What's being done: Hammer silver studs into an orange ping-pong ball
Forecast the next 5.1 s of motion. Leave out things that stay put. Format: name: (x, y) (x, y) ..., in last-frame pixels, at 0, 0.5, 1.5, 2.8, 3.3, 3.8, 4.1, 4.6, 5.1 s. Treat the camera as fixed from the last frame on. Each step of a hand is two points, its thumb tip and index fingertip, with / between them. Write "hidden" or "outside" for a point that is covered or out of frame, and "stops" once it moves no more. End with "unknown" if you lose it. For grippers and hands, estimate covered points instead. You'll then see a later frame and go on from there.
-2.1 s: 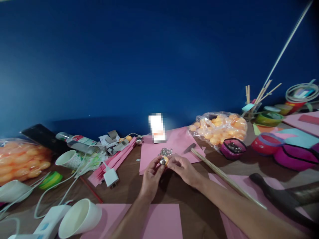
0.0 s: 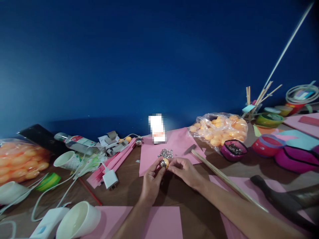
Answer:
small hammer with light wooden handle: (218, 172) (218, 172) (218, 172) (188, 175) (188, 174) (188, 177) (187, 179) (188, 173) (188, 174)
left hand: (165, 168)/(163, 158) (165, 168)/(163, 158) (164, 167)/(163, 158) (166, 168)/(165, 162) (167, 168)/(165, 162) (170, 170)/(166, 164) (171, 171)/(167, 165) (167, 169)/(165, 158) (169, 170)/(164, 160)
right hand: (170, 167)/(171, 168) (170, 166)/(170, 169) (172, 161)/(169, 161) (208, 196)/(186, 182) (203, 188)/(183, 172) unknown

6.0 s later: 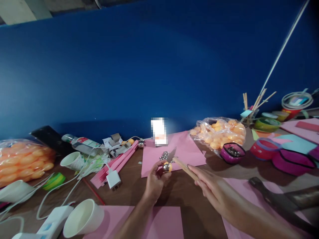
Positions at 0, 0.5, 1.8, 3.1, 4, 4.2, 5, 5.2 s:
small hammer with light wooden handle: (189, 172) (188, 175) (188, 175) (201, 161) (195, 155) stops
left hand: (171, 173)/(165, 162) (170, 172)/(165, 161) (168, 169)/(166, 161) (167, 171)/(163, 162) (164, 167)/(161, 157) (164, 168)/(162, 159) stops
right hand: (203, 185)/(184, 170) (202, 190)/(183, 175) (205, 188)/(185, 172) (216, 168)/(196, 154) (191, 163)/(185, 162) (186, 161)/(184, 163) (182, 158)/(181, 161) (183, 159)/(183, 163)

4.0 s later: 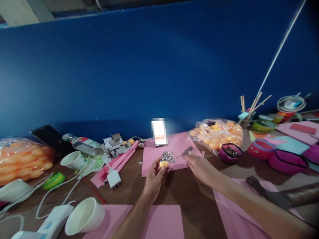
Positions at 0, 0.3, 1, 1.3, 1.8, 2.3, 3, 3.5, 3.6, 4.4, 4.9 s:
silver stud: hidden hidden hidden hidden hidden (177, 162) (171, 163) (171, 165) stops
left hand: (164, 166)/(161, 157) (165, 167)/(162, 158) (166, 167)/(164, 159) (166, 167)/(164, 159) (166, 167)/(164, 159) (166, 167)/(164, 159) (169, 169)/(166, 160) (170, 170)/(166, 161) stops
right hand: (190, 163)/(185, 162) (186, 160)/(184, 163) (181, 158)/(181, 161) (183, 159)/(183, 162) (181, 162)/(183, 167) (184, 165)/(185, 170) (175, 163)/(173, 163) (173, 167)/(173, 167) (173, 167)/(173, 168) stops

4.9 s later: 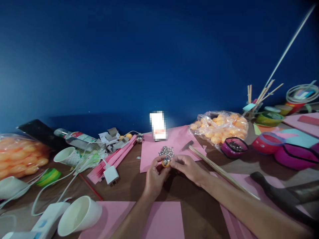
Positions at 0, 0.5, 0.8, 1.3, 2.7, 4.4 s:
small hammer with light wooden handle: (215, 166) (215, 166) (215, 166) (215, 166) (215, 166) (199, 153)
right hand: (172, 163)/(172, 166) (172, 163)/(172, 166) (172, 163)/(172, 166) (173, 164)/(174, 168) (172, 163)/(174, 165) (210, 167)/(196, 154)

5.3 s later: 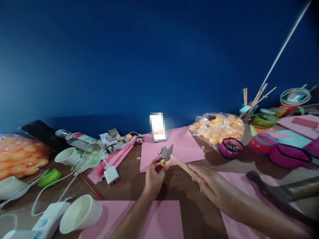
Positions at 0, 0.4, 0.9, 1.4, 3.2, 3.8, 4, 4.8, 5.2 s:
small hammer with light wooden handle: (185, 167) (186, 165) (184, 168) (184, 165) (210, 162) stops
right hand: (201, 180)/(187, 166) (197, 178)/(185, 165) (196, 183)/(181, 172) (196, 182)/(181, 171) (180, 157)/(179, 159) (177, 155)/(177, 157) (176, 155)/(176, 157) (179, 153)/(178, 156) (179, 156)/(176, 157)

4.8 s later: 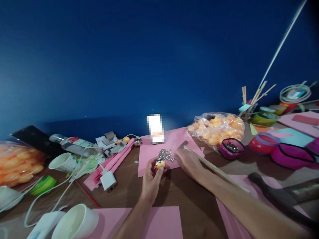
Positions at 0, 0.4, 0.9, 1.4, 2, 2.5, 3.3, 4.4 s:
silver stud: hidden hidden (175, 156) (169, 160) (167, 162) stops
right hand: (177, 155)/(177, 158) (178, 158)/(175, 160) (178, 156)/(175, 158) (173, 159)/(170, 162) (170, 162)/(170, 163) (170, 165)/(170, 165) stops

